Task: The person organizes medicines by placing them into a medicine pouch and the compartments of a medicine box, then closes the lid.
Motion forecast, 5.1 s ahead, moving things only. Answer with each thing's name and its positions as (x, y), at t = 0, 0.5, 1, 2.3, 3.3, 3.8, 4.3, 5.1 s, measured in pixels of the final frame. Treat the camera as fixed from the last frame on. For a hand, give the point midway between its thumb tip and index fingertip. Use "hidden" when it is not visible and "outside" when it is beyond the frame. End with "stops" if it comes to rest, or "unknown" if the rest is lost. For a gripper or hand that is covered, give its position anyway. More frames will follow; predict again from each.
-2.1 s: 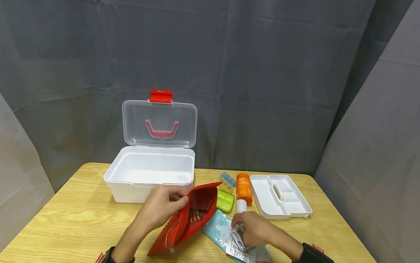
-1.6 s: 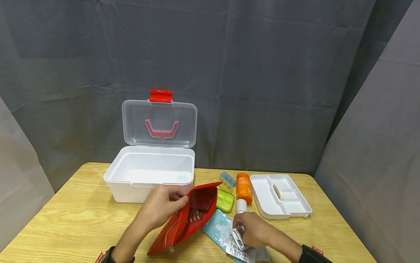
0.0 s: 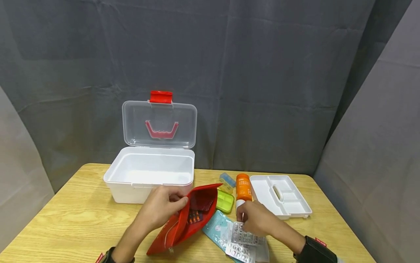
blister pack of green and white capsules: (244, 235) (238, 229) (232, 218) (203, 207) (192, 221) (188, 224) (190, 218) (190, 215)
right hand: (249, 224) (244, 217) (238, 208) (215, 201) (202, 216) (197, 224) (197, 227) (205, 219)

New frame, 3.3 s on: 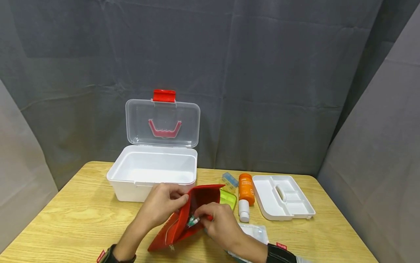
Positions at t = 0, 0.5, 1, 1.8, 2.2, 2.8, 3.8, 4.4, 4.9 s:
right hand: (205, 215) (200, 223) (200, 226) (208, 218) (217, 213) (233, 224) (244, 243) stops

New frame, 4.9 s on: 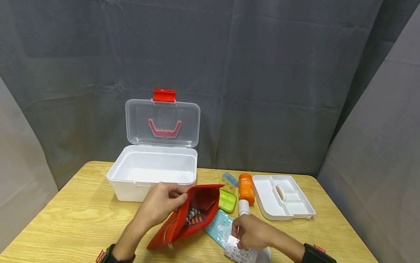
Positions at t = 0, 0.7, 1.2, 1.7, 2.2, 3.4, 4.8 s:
silver pill blister pack: (239, 251) (233, 243) (225, 222) (213, 210) (204, 213) (201, 220) (199, 219)
right hand: (244, 240) (237, 233) (232, 215) (225, 206) (219, 209) (212, 219) (219, 208)

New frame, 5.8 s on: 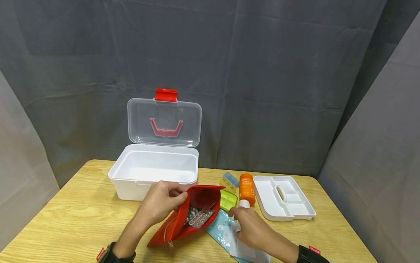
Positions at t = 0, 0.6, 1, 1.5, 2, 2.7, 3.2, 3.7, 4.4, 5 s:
flat white sachet: (245, 248) (245, 249) (245, 251) (244, 253) (243, 254) (243, 254) (244, 252) (245, 249) (244, 247) (238, 237)
right hand: (240, 222) (244, 232) (244, 236) (243, 233) (243, 234) (242, 234) (248, 230) (250, 229) (246, 228) (245, 219)

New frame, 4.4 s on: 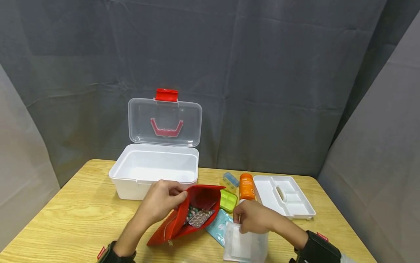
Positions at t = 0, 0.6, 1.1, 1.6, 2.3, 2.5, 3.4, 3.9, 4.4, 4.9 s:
flat white sachet: (245, 243) (241, 233) (233, 220) (224, 211) (210, 201) (207, 203) (196, 213) stops
right hand: (246, 227) (245, 219) (242, 210) (238, 203) (226, 196) (222, 197) (213, 211) (209, 215) (206, 215) (203, 215)

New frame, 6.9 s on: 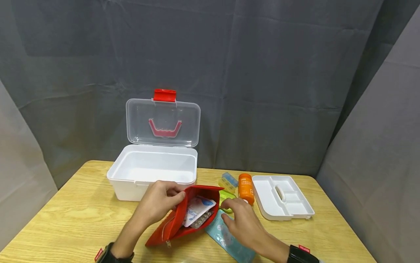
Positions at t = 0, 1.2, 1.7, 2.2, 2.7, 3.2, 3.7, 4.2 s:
flat teal packet: (228, 238) (225, 235) (225, 235) (225, 235) (230, 237) (236, 240) (237, 238) (230, 229)
right hand: (227, 210) (231, 227) (231, 225) (232, 227) (239, 223) (245, 225) (244, 225) (242, 219)

